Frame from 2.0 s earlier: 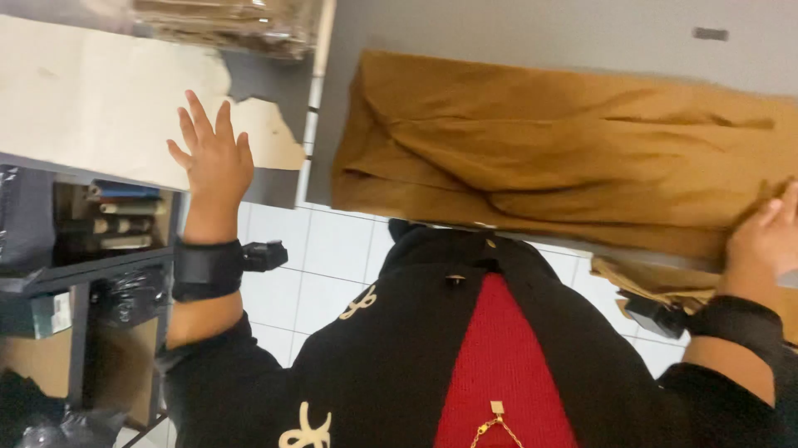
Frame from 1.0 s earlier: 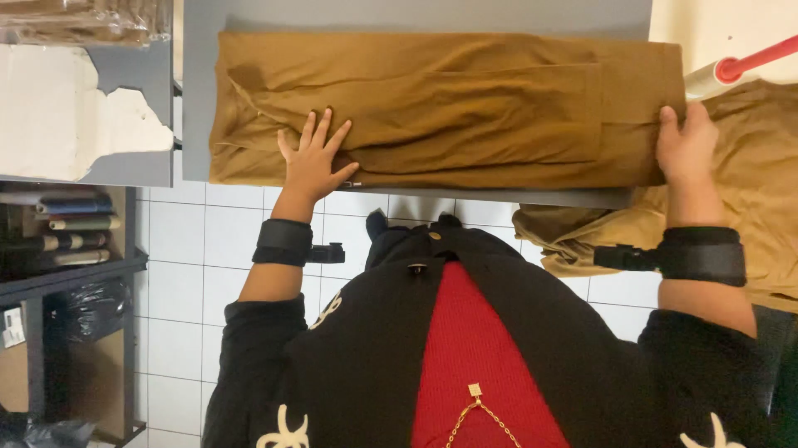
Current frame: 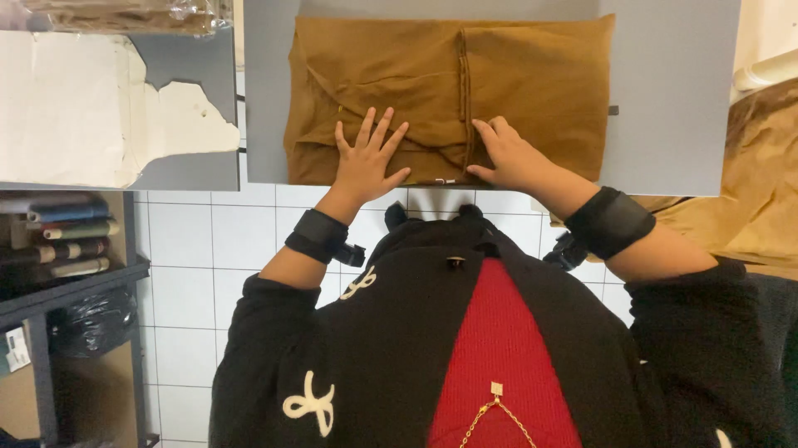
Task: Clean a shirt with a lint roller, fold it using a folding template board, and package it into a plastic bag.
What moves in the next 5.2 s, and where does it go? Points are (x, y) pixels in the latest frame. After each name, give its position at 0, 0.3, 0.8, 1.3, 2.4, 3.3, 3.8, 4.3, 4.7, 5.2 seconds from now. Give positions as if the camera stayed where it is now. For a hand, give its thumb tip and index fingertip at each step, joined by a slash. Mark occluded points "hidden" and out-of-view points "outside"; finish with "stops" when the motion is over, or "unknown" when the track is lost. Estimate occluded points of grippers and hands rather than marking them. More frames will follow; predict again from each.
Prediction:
brown T-shirt with green logo: (449, 102) (447, 100) (441, 97) (445, 106) (475, 105) (453, 112) (488, 72) (490, 116) (476, 108) (470, 125)
left hand: (407, 171)/(405, 125) (405, 169)/(403, 122) (408, 168)/(404, 120) (398, 171)/(395, 128) (390, 162)/(391, 143) (357, 146)/(351, 130) (352, 140)/(323, 91) (403, 178)/(397, 163) (402, 179)/(394, 164) (403, 60)/(396, 50)
right hand: (471, 170)/(475, 123) (541, 103)/(556, 64) (584, 60)/(606, 32) (593, 90)/(589, 83) (412, 151)/(404, 106) (396, 206)/(373, 180) (573, 41)/(569, 22) (552, 163)/(581, 144) (557, 155)/(567, 134) (545, 70)/(560, 58)

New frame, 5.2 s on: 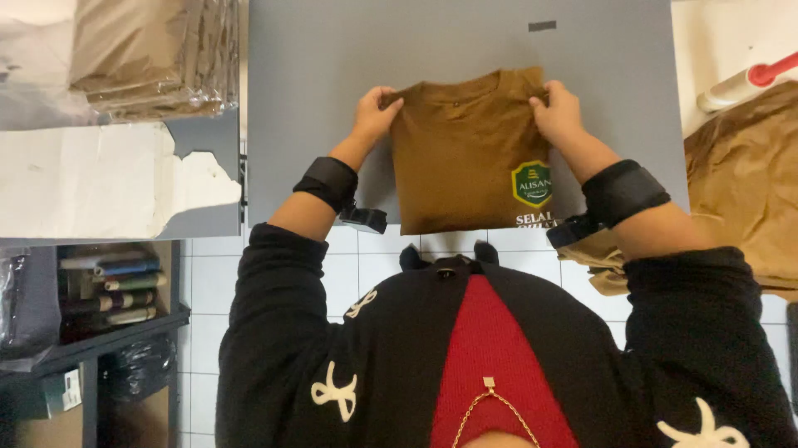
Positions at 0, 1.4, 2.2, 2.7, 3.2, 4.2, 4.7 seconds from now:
brown T-shirt with green logo: (474, 156) (478, 144) (544, 154) stops
clear plastic bag: hidden hidden outside outside (95, 131) (355, 235) (375, 239)
left hand: (402, 104)/(395, 96) (256, 255)/(245, 226) (57, 151)/(47, 146) (55, 126)/(44, 120) unknown
right hand: (533, 100)/(546, 88) (466, 227)/(442, 196) unknown

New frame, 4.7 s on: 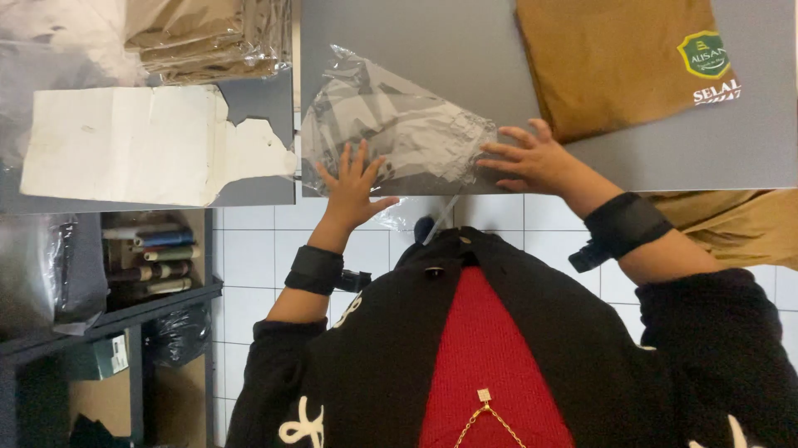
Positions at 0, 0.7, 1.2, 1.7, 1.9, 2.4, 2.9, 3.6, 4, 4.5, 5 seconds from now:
brown T-shirt with green logo: (626, 52) (626, 52) (626, 52) (626, 52) (626, 52) (602, 56) (586, 57) (587, 98) (583, 121) (580, 143) (593, 100)
clear plastic bag: (393, 131) (410, 128) (387, 110) (355, 107) (346, 97) (342, 84) (337, 85) (359, 65) stops
left hand: (399, 202)/(384, 160) (369, 176)/(351, 136) (353, 164)/(340, 124) (388, 181)/(381, 148) (370, 164)/(364, 145) (327, 138)/(330, 136) (315, 136)/(314, 136) (443, 160)/(461, 118) (476, 160)/(535, 146) (498, 165)/(527, 158) (551, 58)/(544, 58)
right hand: (503, 181)/(486, 161) (526, 122)/(522, 118) (486, 157)/(529, 89) (512, 142)/(525, 102) (519, 139)/(524, 108) (521, 140)/(527, 113) (526, 151)/(526, 123) (651, 176)/(625, 147) (646, 191)/(633, 165) (626, 197)/(631, 171) (675, 96)/(680, 112)

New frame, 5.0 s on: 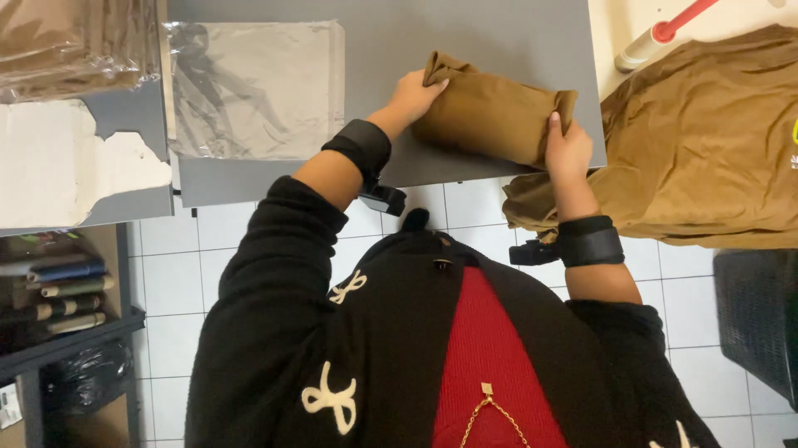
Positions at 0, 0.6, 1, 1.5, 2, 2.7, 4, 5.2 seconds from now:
brown T-shirt with green logo: (495, 115) (492, 106) (438, 163) (369, 242) (322, 276) (232, 271) (408, 138) (344, 142)
clear plastic bag: (256, 90) (256, 90) (256, 90) (223, 83) (306, 108) (299, 116) (312, 134) (344, 116)
left hand: (446, 82)/(441, 81) (448, 77)/(434, 77) (443, 135)/(445, 111) (323, 144)/(299, 111) (304, 157)/(299, 157) (334, 148)/(336, 145) (414, 156)/(414, 111) (291, 162)/(273, 127)
right hand: (554, 115)/(560, 128) (537, 113)/(538, 97) (470, 161)/(473, 98) (467, 205)/(457, 185) (445, 233)/(458, 222) (421, 237)/(416, 213) (452, 103)/(437, 90) (412, 179)/(392, 162)

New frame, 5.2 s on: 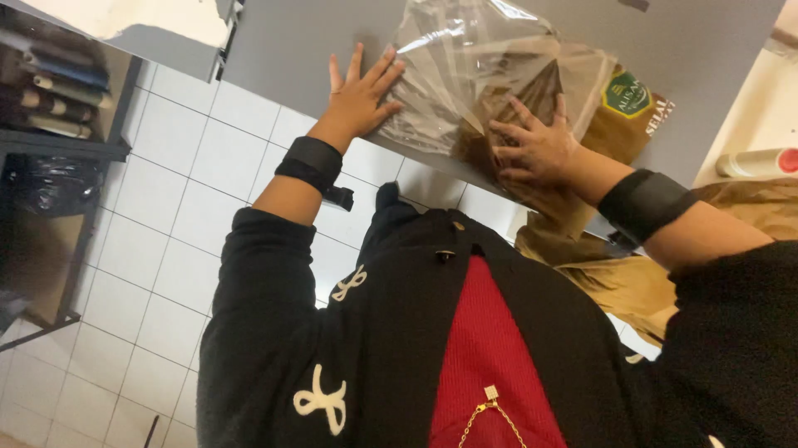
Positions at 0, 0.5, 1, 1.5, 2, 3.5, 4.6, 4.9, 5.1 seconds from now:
brown T-shirt with green logo: (567, 137) (562, 155) (576, 145) (574, 149) (572, 163) (573, 167) (553, 160) (548, 153) (565, 138)
clear plastic bag: (493, 87) (499, 101) (504, 100) (491, 109) (477, 133) (481, 148) (463, 134) (512, 41) (526, 44)
left hand: (401, 104)/(400, 60) (402, 113)/(410, 70) (396, 115)/(404, 73) (425, 50)/(437, 19) (487, 52)/(486, 42) (567, 89)/(565, 78) (565, 98)/(572, 85) (610, 96)/(639, 88) (536, 121)/(574, 117)
right hand: (505, 173)/(493, 148) (495, 186)/(471, 163) (524, 182)/(495, 167) (547, 126)/(544, 90) (546, 156)/(545, 102) (552, 146)/(550, 92) (593, 205)/(654, 167) (566, 250)/(580, 200) (608, 240)/(622, 208)

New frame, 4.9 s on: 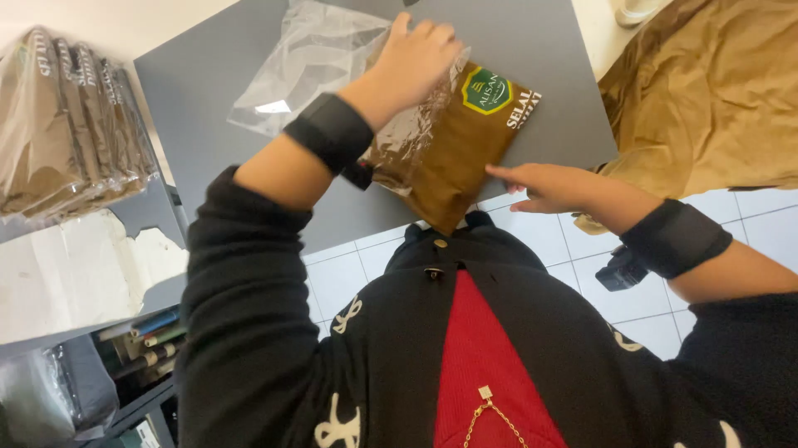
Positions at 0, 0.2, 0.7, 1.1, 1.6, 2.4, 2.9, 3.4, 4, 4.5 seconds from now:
brown T-shirt with green logo: (451, 134) (451, 117) (453, 110) (477, 67) (456, 31) (342, 91) (344, 148) (359, 29) (394, 111) (394, 111)
clear plastic bag: (349, 87) (358, 83) (367, 80) (332, 91) (399, 106) (371, 111) (369, 96) (384, 8) (412, 95) (419, 120)
left hand: (439, 70)/(454, 47) (402, 133)/(425, 109) (415, 167)/(445, 152) (406, 73)/(424, 37) (288, 75)/(278, 28) (181, 116)/(169, 95) (153, 94)/(156, 69) (215, 70)/(223, 53) (353, 209)/(354, 197) (376, 201)/(363, 188)
right hand: (516, 206)/(496, 157) (546, 172)/(532, 138) (550, 146)/(549, 105) (538, 140)/(543, 78) (483, 114)/(482, 60) (425, 93)/(438, 30) (415, 83)/outside outside (520, 156)/(505, 148) (503, 176)/(506, 148)

